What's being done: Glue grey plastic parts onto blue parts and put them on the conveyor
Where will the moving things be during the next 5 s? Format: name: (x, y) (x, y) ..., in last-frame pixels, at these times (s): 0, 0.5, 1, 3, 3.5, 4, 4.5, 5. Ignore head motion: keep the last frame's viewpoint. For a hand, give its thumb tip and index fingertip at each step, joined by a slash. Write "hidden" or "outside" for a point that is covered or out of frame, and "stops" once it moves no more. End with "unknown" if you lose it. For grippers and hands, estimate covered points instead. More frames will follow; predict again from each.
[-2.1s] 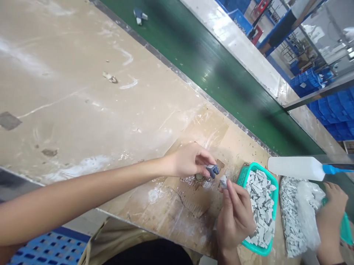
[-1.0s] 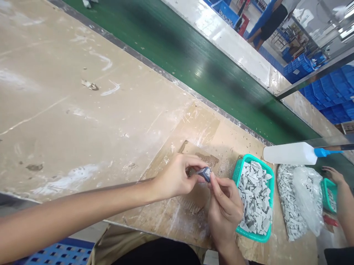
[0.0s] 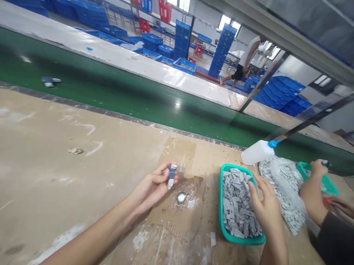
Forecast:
blue plastic part: (172, 174) (206, 169) (202, 162) hidden hidden (189, 112) stops
small grey plastic part: (174, 166) (210, 163) (206, 157) hidden hidden (193, 109) stops
blue plastic part: hidden hidden hidden (260, 135) (260, 135) (260, 135) (221, 129) (211, 131)
small grey plastic part: hidden hidden hidden hidden hidden hidden (229, 169) (243, 169)
left hand: (173, 176)/(173, 165) (177, 168)/(178, 161) (175, 158)/(177, 152) unknown
right hand: (250, 183)/(250, 173) (252, 189)/(249, 179) (251, 184)/(246, 174) (224, 177)/(223, 169) (223, 179)/(220, 175) (225, 182)/(217, 179) (231, 172)/(227, 169) (251, 169)/(241, 169)

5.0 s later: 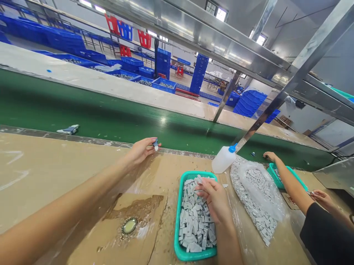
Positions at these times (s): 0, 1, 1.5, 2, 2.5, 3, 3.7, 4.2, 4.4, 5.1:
blue plastic part: (156, 144) (93, 189) (104, 189) (117, 211) (127, 222) (128, 223) (136, 217) (135, 220) (133, 221) (118, 181)
small grey plastic part: (199, 180) (166, 221) (168, 221) (185, 216) (175, 222) (172, 221) (156, 214) (148, 211) (143, 213) (123, 181)
left hand: (157, 140)/(158, 140) (113, 177)/(114, 182) (116, 182)/(116, 186) (125, 217)/(131, 207) (126, 231)/(135, 221) (122, 230)/(132, 221) (129, 208)/(138, 203) (124, 209)/(134, 204) (124, 209)/(127, 207) (138, 185)/(133, 172)
right hand: (204, 178)/(200, 180) (132, 237)/(129, 224) (131, 238)/(127, 226) (145, 227)/(142, 213) (142, 229)/(134, 216) (140, 231)/(127, 220) (143, 228)/(145, 200) (144, 225)/(151, 200) (142, 228)/(149, 203) (188, 207)/(186, 202)

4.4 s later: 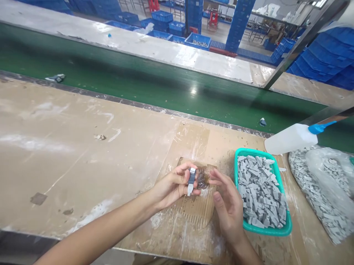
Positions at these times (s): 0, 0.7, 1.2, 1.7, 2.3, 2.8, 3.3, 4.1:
blue plastic part: (192, 178) (169, 143) (169, 100) (159, 97) stops
small grey plastic part: (193, 171) (174, 142) (174, 100) (163, 96) stops
blue plastic part: (262, 122) (262, 122) (262, 122) (262, 122) (237, 115) (203, 153) (154, 167) (167, 159)
small grey plastic part: hidden hidden hidden hidden hidden (269, 181) (190, 191) (186, 188)
left hand: (195, 175)/(194, 172) (199, 153)/(189, 139) (186, 104)/(181, 100) (219, 110)/(214, 97) (227, 116)/(223, 114) (201, 128)/(197, 138) (188, 157)/(187, 154) (184, 158)/(188, 153)
right hand: (211, 194)/(212, 173) (241, 181)/(239, 176) (244, 180)/(238, 179) (256, 171)/(245, 161) (253, 171)/(244, 162) (264, 182)/(258, 172) (203, 192)/(202, 183) (197, 194)/(193, 189)

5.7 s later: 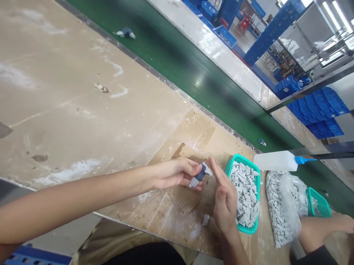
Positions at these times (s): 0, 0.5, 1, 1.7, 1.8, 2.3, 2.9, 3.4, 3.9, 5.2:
blue plastic part: (200, 174) (196, 172) (187, 125) (161, 79) (156, 71) (126, 19) stops
small grey plastic part: (207, 169) (206, 170) (192, 120) (167, 78) (162, 70) (133, 22) stops
blue plastic part: (262, 142) (262, 142) (262, 142) (262, 142) (262, 142) (260, 131) (239, 150) (177, 139) (147, 142) (197, 176)
small grey plastic part: hidden hidden hidden hidden hidden (268, 180) (295, 211) (193, 179) (186, 174) (207, 181)
left hand: (208, 173)/(203, 177) (201, 173)/(202, 170) (191, 127)/(196, 126) unknown
right hand: (217, 186)/(210, 162) (204, 184)/(203, 160) (230, 176)/(227, 171) (231, 174)/(226, 172) (237, 171)/(231, 169) (244, 175)/(239, 168) (256, 195)/(258, 185) (200, 184)/(197, 176) (193, 181)/(190, 177) (214, 189)/(212, 181)

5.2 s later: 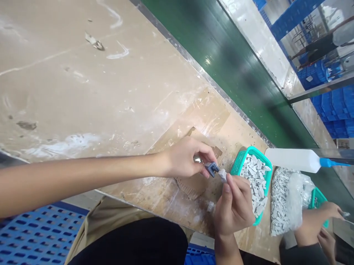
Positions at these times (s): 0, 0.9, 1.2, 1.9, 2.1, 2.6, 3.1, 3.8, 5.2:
blue plastic part: (212, 169) (208, 166) (203, 154) (189, 149) (183, 125) (193, 79) (200, 68) (186, 41) (186, 41)
small grey plastic part: (222, 174) (209, 164) (206, 151) (190, 142) (185, 119) (195, 82) (193, 66) (191, 39) (191, 39)
blue plastic part: hidden (292, 142) (292, 142) (292, 142) (292, 142) (292, 142) (292, 142) (291, 125) (181, 115)
small grey plastic part: hidden hidden hidden hidden hidden hidden hidden (256, 168) (200, 162)
left hand: (206, 172)/(216, 171) (208, 171)/(215, 169) (215, 162)/(218, 151) (217, 160)/(217, 149) (216, 140)/(212, 126) (220, 92)/(216, 85) (240, 89)/(244, 77) (265, 119)/(263, 114) (209, 116)/(208, 110)
right hand: (229, 184)/(230, 177) (218, 180)/(216, 168) (217, 175)/(233, 157) (225, 184)/(234, 158) (260, 176)/(257, 166) (245, 170)/(243, 167) (254, 173)/(251, 162) (259, 174)/(255, 161) (204, 171)/(201, 163)

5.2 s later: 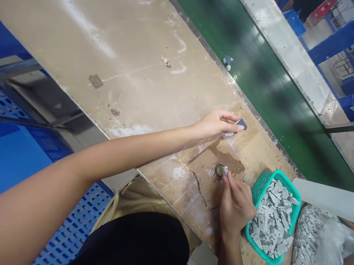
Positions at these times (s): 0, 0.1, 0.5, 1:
blue plastic part: (240, 125) (239, 126) (238, 127) (245, 172)
small grey plastic part: (225, 171) (223, 170) (222, 169) (254, 187)
left hand: (243, 129)/(242, 123) (244, 130)/(243, 124) (244, 133)/(243, 125) (236, 175)/(245, 171)
right hand: (227, 181)/(226, 172) (226, 180)/(225, 172) (225, 181)/(225, 172) (254, 197)/(264, 191)

